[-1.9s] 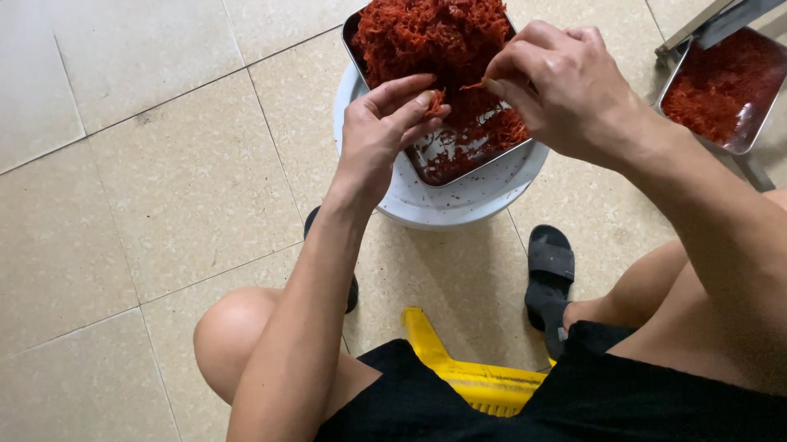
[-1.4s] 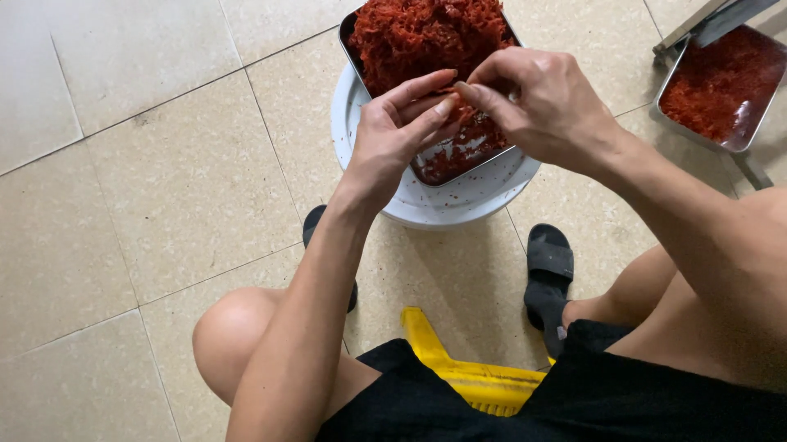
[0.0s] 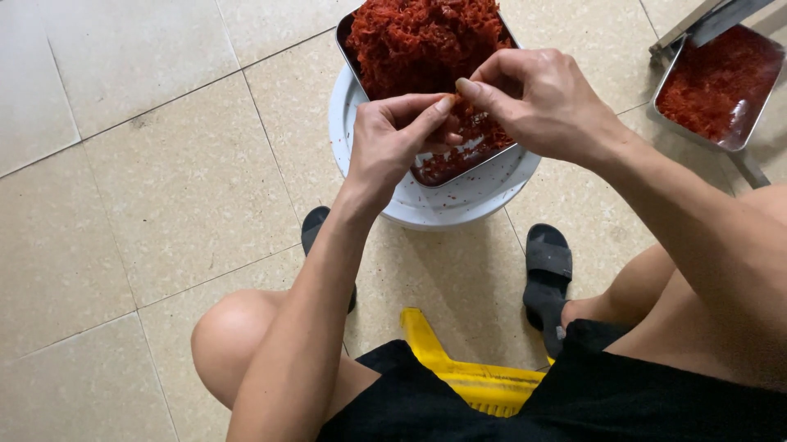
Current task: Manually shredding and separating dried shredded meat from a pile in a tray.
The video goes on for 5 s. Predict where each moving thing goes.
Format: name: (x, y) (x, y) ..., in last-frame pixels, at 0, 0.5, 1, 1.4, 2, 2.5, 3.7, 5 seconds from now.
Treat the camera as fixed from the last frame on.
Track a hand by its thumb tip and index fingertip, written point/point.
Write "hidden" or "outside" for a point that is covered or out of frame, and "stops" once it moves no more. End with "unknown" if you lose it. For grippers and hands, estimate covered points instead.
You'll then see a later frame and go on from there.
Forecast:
small piece of red dried meat: (456, 95) (463, 94) (445, 106) (448, 96) (448, 103) (449, 100) (436, 104) (449, 98)
left hand: (447, 105)/(453, 96) (450, 103)/(456, 97) (428, 99)/(434, 104) (421, 99)/(429, 109) (424, 90)/(432, 100) (437, 100)/(440, 93) (418, 94)/(424, 93) (435, 103)/(440, 94)
right hand: (468, 91)/(475, 88) (473, 89)/(481, 88) (484, 85)/(488, 81) (478, 93)/(472, 83) (473, 102)/(466, 92) (465, 106)/(466, 99) (481, 104)/(475, 92) (477, 104)/(472, 97)

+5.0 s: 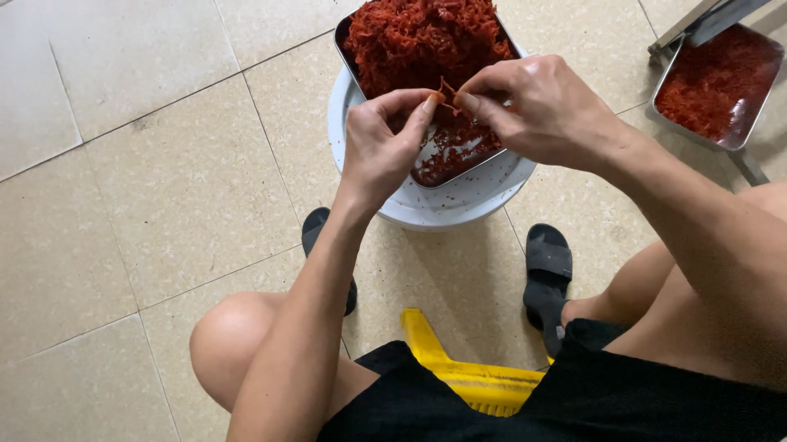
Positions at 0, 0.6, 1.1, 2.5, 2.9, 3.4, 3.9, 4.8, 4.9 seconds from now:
small piece of red dried meat: (445, 97) (434, 118) (447, 107) (444, 116) (454, 106) (456, 84) (454, 89) (452, 99) (451, 102)
left hand: (430, 103)/(435, 94) (424, 113)/(426, 113) (439, 106)/(447, 108) (437, 114)/(441, 86) (438, 111)/(450, 104) (434, 102)/(446, 94) (436, 102)/(450, 93) (446, 107)/(452, 97) (446, 108)/(451, 99)
right hand: (472, 103)/(467, 96) (486, 118)/(485, 107) (457, 147)/(455, 124) (460, 115)/(463, 100) (468, 98)/(475, 88) (484, 67)/(485, 69) (468, 91)/(463, 77) (467, 106)/(466, 98) (466, 108)/(465, 102)

